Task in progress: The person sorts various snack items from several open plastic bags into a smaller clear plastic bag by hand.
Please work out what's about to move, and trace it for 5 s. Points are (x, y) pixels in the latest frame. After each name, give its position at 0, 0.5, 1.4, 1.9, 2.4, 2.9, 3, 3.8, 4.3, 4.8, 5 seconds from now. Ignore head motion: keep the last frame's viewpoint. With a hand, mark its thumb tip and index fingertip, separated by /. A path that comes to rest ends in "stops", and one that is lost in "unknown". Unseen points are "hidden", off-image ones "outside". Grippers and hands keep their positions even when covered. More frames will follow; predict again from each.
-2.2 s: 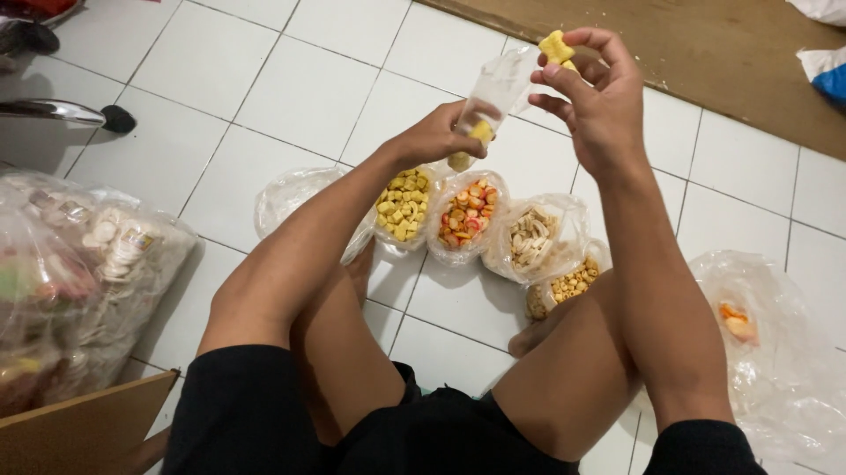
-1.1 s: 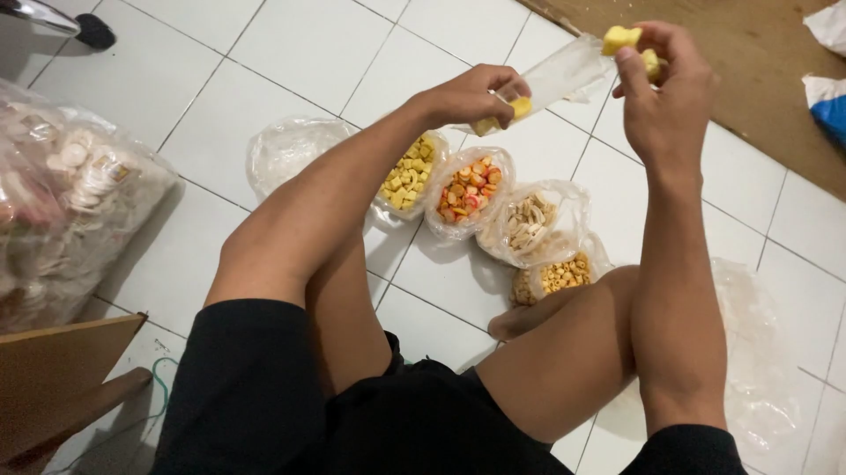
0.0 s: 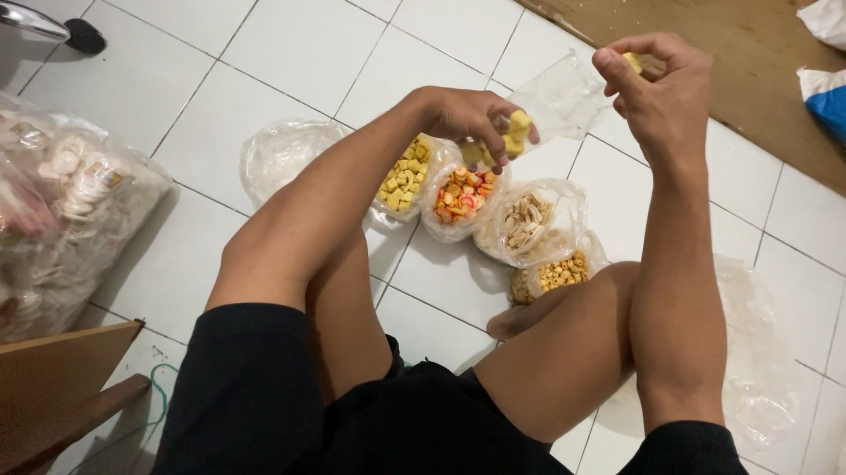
small clear plastic bag: (538, 110) (531, 104) (534, 94) (481, 75) (399, 45) (376, 42) (377, 38) (386, 42) (387, 26) (415, 7) (451, 12)
handful of yellow snack pieces: (631, 63) (596, 67) (518, 110) (469, 93) hidden hidden hidden hidden hidden hidden hidden
handful of yellow snack pieces: hidden hidden hidden hidden hidden hidden hidden hidden hidden (426, 127) (494, 97)
left hand: (499, 163)/(533, 143) (495, 159)/(526, 141) (496, 154)/(508, 136) (465, 129)/(477, 106) (421, 52)/(418, 47) (399, 49)/(381, 22) (401, 49)/(384, 28) (410, 54)/(390, 31) (409, 50)/(394, 25) (440, 31)/(424, 1) (466, 47)/(451, 6)
right hand: (598, 48)/(604, 55) (585, 72)/(618, 56) (570, 52)/(583, 77) (518, 45)/(528, 49) (479, 31)/(484, 27) (412, 174)/(399, 172) (400, 179)/(386, 164) (384, 186)/(376, 163) (388, 183)/(377, 170) (420, 140)/(419, 119) (484, 116)/(489, 92)

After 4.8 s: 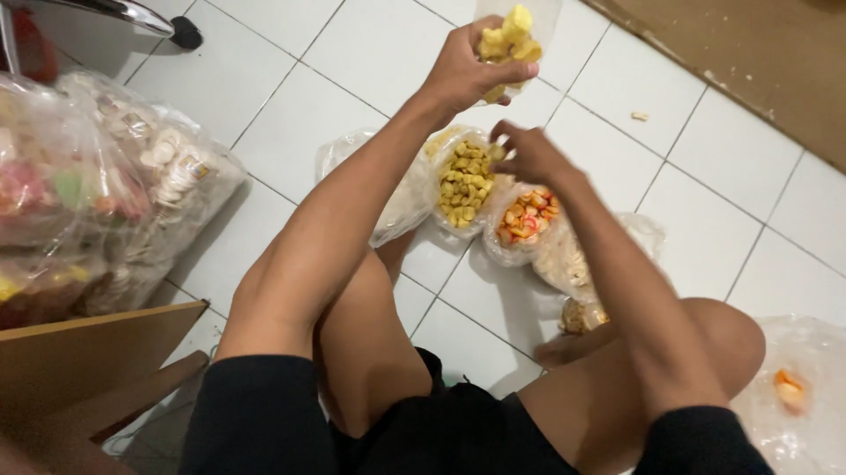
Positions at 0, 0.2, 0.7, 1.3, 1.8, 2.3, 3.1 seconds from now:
small clear plastic bag: (513, 44) (551, 50) (610, 109) (625, 133) (618, 157) (612, 168) (615, 150)
handful of yellow snack pieces: (498, 154) (581, 137) (764, 115) (748, 118) (752, 119) (733, 134) (698, 119)
left hand: (538, 72)/(521, 35) (563, 88)/(549, 43) (555, 148)/(575, 123) (573, 171)/(593, 147) (562, 195)/(581, 178) (562, 214)/(584, 200) (598, 194)/(597, 175)
right hand: (491, 167)/(492, 145) (567, 155)/(575, 130) (725, 114)/(793, 97) (699, 124)/(760, 98) (709, 131)/(752, 101) (688, 155)/(727, 118) (693, 130)/(719, 117)

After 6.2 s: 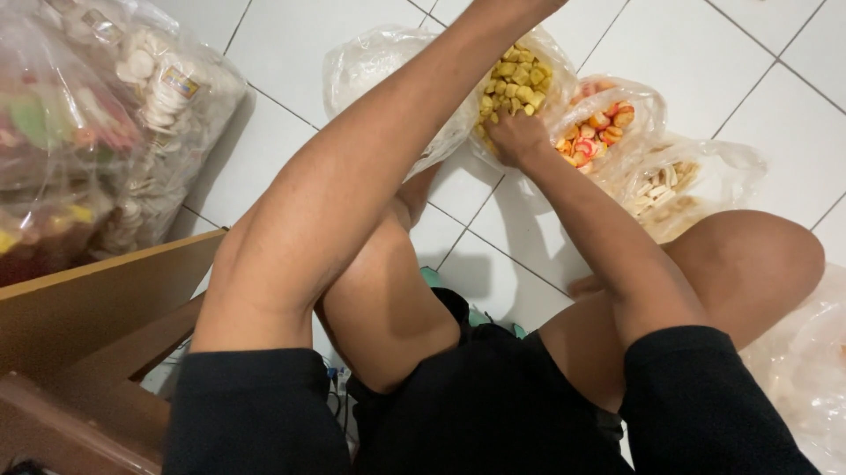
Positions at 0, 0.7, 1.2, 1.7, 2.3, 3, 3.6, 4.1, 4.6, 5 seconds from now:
small clear plastic bag: hidden hidden outside outside (746, 16) (723, 62) (735, 53) (743, 36) outside outside
handful of yellow snack pieces: hidden (554, 69) outside outside outside outside outside outside hidden hidden
right hand: (500, 146)/(490, 128) (571, 57)/(553, 47) outside outside outside outside outside outside outside (617, 84)/(622, 63)

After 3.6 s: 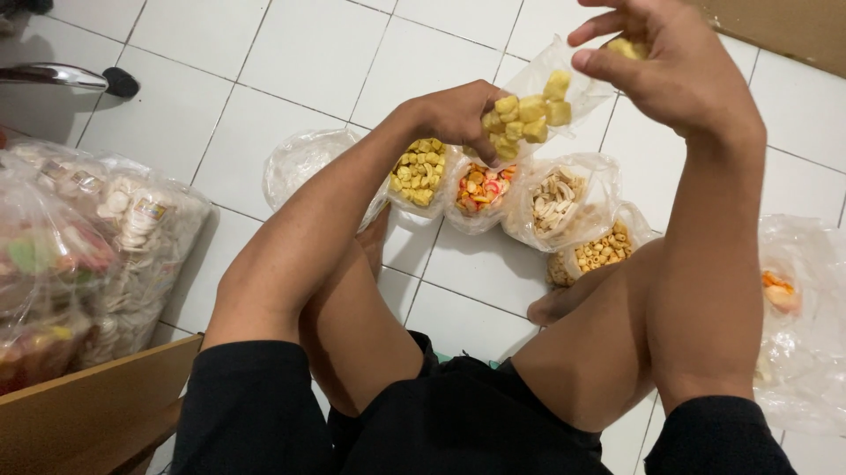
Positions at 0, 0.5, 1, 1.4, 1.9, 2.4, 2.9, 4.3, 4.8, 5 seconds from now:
small clear plastic bag: (535, 106) (536, 95) (515, 45) (461, 46) (540, 48) (756, 180) outside (738, 307) stops
handful of yellow snack pieces: (625, 50) (622, 33) hidden hidden hidden hidden hidden hidden hidden hidden
left hand: (493, 166)/(508, 141) (497, 159)/(507, 132) (512, 103)/(510, 48) (492, 28)/(471, 18) (553, 82)/(547, 48) (708, 227)/(719, 200) (723, 292)/(743, 276) (760, 218)/(773, 205) unknown
right hand: (579, 59)/(578, 18) (613, 46)/(622, 17) outside (459, 142)/(464, 129) (641, 50)/(673, 16) (819, 161)/(837, 170) outside (836, 280)/(835, 284) (613, 156)/(603, 142) (553, 146)/(546, 128)

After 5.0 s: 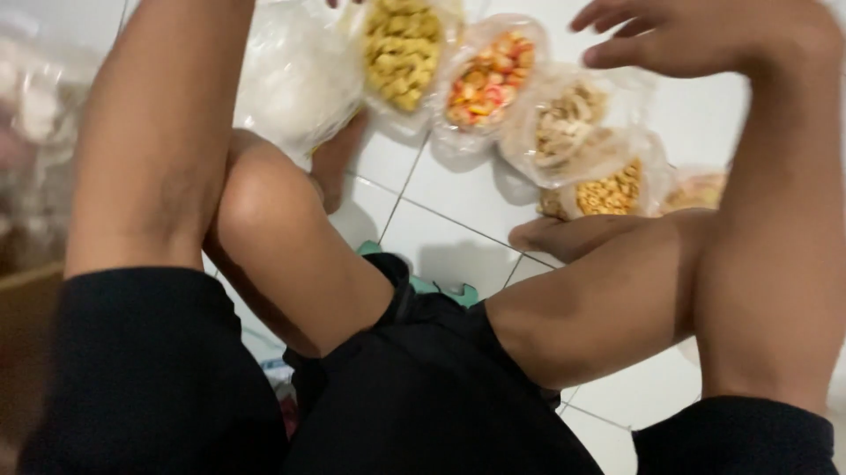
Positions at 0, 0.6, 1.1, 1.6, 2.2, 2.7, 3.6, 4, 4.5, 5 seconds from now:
small clear plastic bag: hidden hidden (282, 86) outside outside outside outside outside outside outside
right hand: (586, 56)/(581, 26) (566, 61)/(562, 30) (585, 25)/outside outside outside outside outside outside outside outside

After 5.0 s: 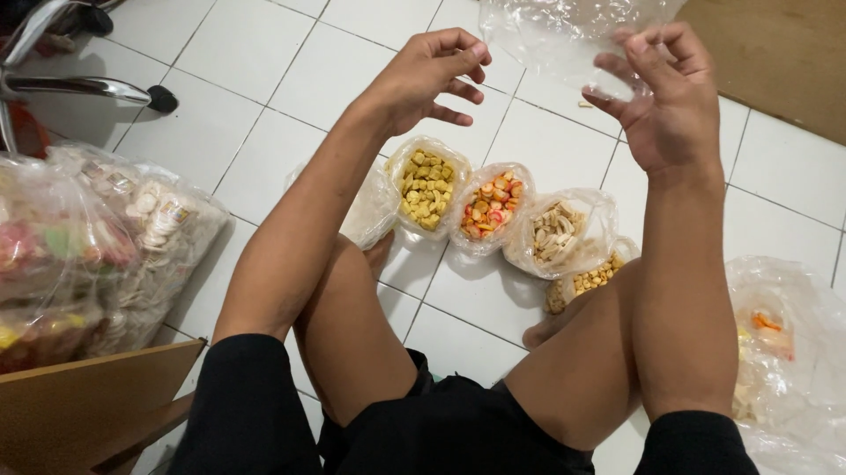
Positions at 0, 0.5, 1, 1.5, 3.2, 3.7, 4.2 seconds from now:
small clear plastic bag: (568, 40) (569, 47) (521, 92) (503, 91) hidden hidden hidden
left hand: (490, 52)/(482, 68) (493, 78)/outside (501, 131)/(521, 29) (478, 134)/(497, 58) unknown
right hand: (631, 39)/(644, 50) (624, 56)/(639, 59) (513, 112)/(517, 97) (528, 119)/(528, 114) (430, 221)/(425, 216) (418, 217)/(418, 210) (435, 185)/(429, 189)

